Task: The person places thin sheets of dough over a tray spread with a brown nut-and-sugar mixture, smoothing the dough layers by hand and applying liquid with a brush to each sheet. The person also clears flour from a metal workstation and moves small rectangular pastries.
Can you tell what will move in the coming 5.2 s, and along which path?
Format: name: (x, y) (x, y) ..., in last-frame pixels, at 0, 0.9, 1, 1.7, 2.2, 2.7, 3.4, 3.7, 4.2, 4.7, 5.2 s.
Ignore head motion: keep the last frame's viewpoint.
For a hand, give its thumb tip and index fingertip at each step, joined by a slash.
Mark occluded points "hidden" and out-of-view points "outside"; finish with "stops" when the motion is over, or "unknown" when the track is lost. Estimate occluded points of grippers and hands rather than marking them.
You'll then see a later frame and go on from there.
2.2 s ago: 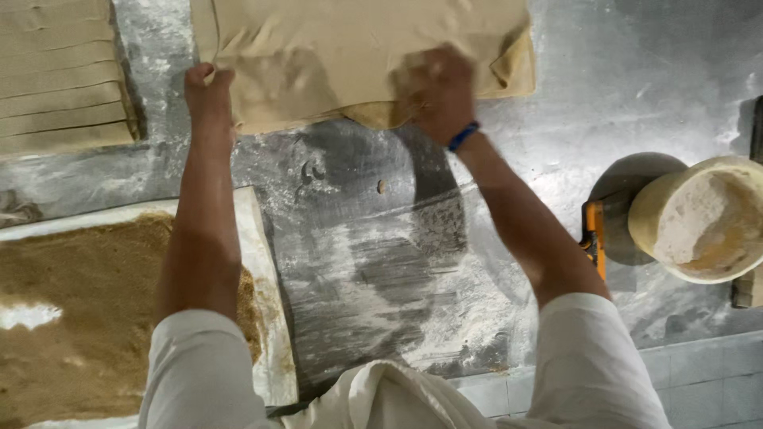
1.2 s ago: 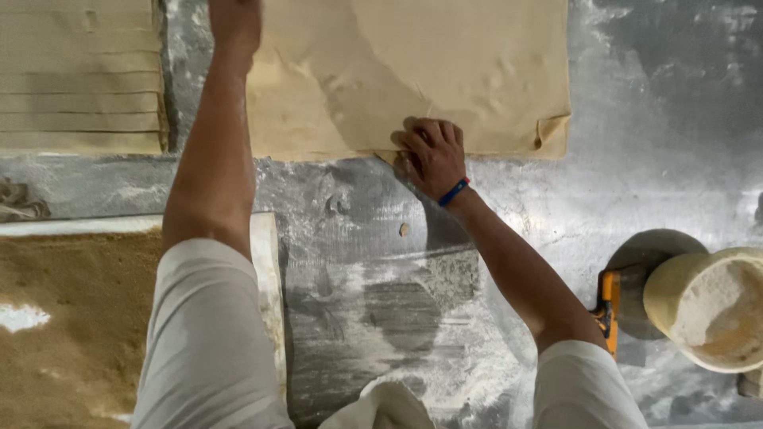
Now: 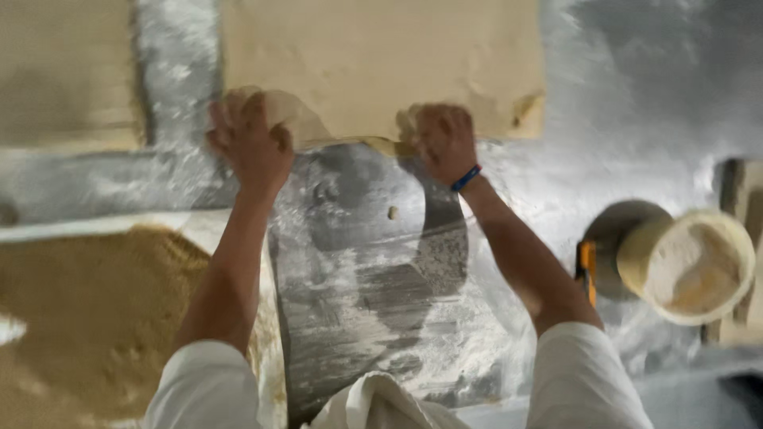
thin dough sheet: (381, 62) (367, 92) (364, 94) (469, 50) stops
cream plastic flour tub: (691, 265) (691, 265) (691, 265) (691, 265) (697, 323) (643, 325) (640, 372) (611, 365) (592, 371) (604, 366) (594, 314)
orange-handled dough scraper: (587, 269) (587, 269) (587, 269) (587, 269) (587, 269) (587, 269) (536, 358) (459, 350) (384, 323) stops
left hand: (283, 129)/(264, 93) (430, 175)/(431, 134) (427, 175)/(427, 132) (364, 164)/(347, 120) (318, 366)/(320, 333) (406, 421)/(408, 396) (509, 370)/(518, 361) (449, 371)/(454, 364) (491, 401)/(499, 392) outside/(635, 399) (713, 371)/(718, 347)
right hand: (424, 133)/(422, 112) (500, 149)/(501, 135) (488, 134)/(494, 110) (442, 153)/(464, 121) (626, 321)/(627, 307) (600, 338)/(607, 324) (602, 399)/(598, 390) (593, 399)/(583, 391) (580, 420)/(574, 411) (697, 425)/(708, 420) outside

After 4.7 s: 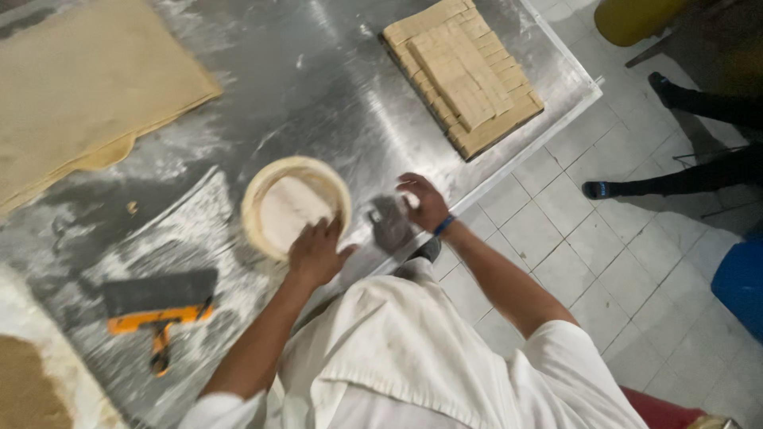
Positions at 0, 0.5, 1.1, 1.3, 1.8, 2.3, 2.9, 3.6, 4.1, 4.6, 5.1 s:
cream plastic flour tub: (296, 209) (283, 185) (283, 185) (283, 185) (283, 185) (283, 185) (283, 185) (222, 222) (183, 170) stops
tray of cut rectangular pastries: (463, 76) (441, 75) (452, 98) (483, 97) (501, 103) (492, 88) (499, 97) stops
left hand: (354, 242)/(336, 212) (372, 155)/(351, 138) (429, 103)/(421, 113) (442, 85)/(432, 95) (465, 47)/(455, 63) (423, 66)/(413, 68) (437, 59)/(418, 47) (273, 219)/(263, 232) (203, 141)/(207, 149) (243, 40)/(244, 46) (286, 41)/(262, 29)
right hand: (406, 198)/(401, 187) (523, 72)/(529, 63) (522, 93)/(518, 102) (544, 111)/(539, 119) (543, 147)/(534, 152) (513, 140)/(507, 142) (522, 139)/(521, 142) (391, 130)/(383, 123) (364, 118)/(356, 106) (353, 119)/(345, 109) (352, 127)/(342, 113)

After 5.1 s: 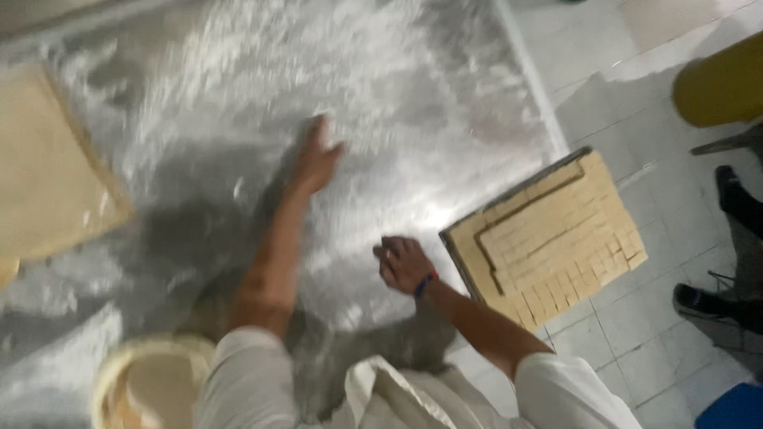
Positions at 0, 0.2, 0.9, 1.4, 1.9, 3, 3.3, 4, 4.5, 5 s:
cream plastic flour tub: (153, 387) (153, 387) (153, 387) (153, 387) (153, 387) (117, 417) (211, 366) (236, 399) outside outside
left hand: (337, 146)/(312, 117) (189, 274)/(147, 255) (132, 397)/(117, 364) (15, 210)/(32, 211) (329, 113)/(319, 108) (147, 390)/(120, 391) (232, 370)/(209, 361) outside outside outside
right hand: (384, 271)/(378, 253) (386, 270)/(380, 254) (389, 276)/(385, 256) (390, 284)/(384, 268) (396, 282)/(390, 262) (351, 290)/(346, 275) (311, 335)/(305, 313) (307, 361)/(304, 329) (203, 397)/(197, 370) outside

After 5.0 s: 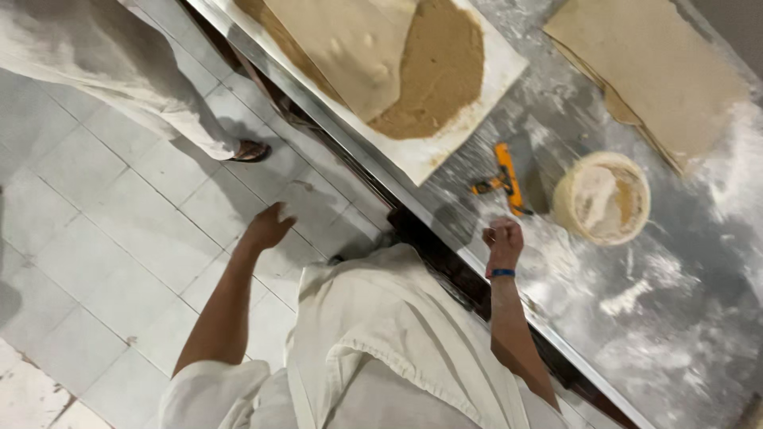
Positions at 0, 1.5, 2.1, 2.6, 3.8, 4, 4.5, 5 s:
thin dough sheet: (348, 45) outside outside (633, 225) outside outside outside outside
left hand: (295, 219)/(287, 204) outside (374, 45)/(397, 65) (548, 128)/(582, 157) outside outside/(762, 163) (683, 172)/(677, 161) (663, 168)/(669, 151)
right hand: (502, 223)/(504, 226) (323, 14)/(325, 16) outside (746, 380)/outside outside outside outside outside

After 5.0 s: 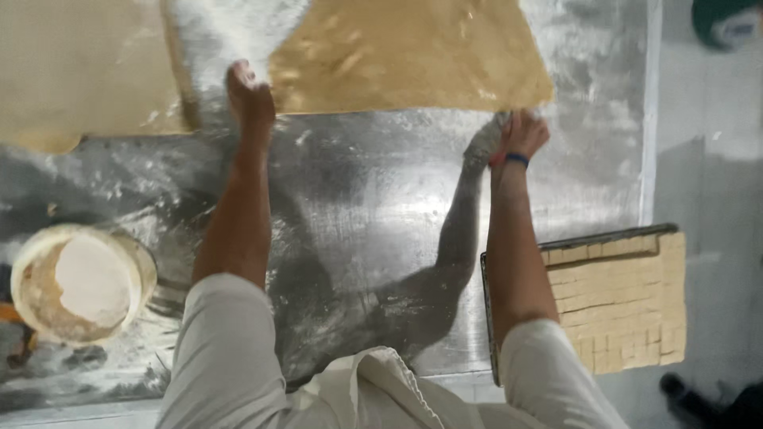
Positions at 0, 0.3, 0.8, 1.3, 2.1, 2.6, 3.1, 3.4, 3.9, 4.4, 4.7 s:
left hand: (262, 91)/(245, 69) (290, 251)/(288, 233) outside outside outside outside outside outside outside outside (280, 359)/(295, 328)
right hand: (526, 115)/(529, 113) (452, 216)/(451, 214) (273, 346)/(275, 334) outside outside outside outside outside outside outside outside

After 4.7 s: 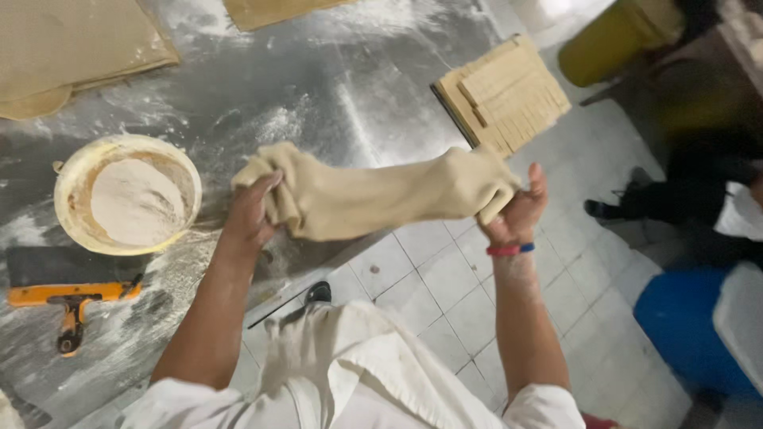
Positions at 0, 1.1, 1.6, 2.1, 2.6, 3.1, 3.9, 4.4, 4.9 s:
thin dough sheet: (379, 194) outside outside outside stops
left hand: (279, 172)/(280, 157) (251, 27)/(246, 29) (261, 11)/(249, 2) (290, 12)/outside (308, 0)/outside outside (292, 3)/outside (305, 225)/(267, 209) (315, 420)/outside
right hand: (537, 165)/(486, 149) outside outside outside outside outside outside (371, 105)/(360, 91) (263, 236)/(241, 230)

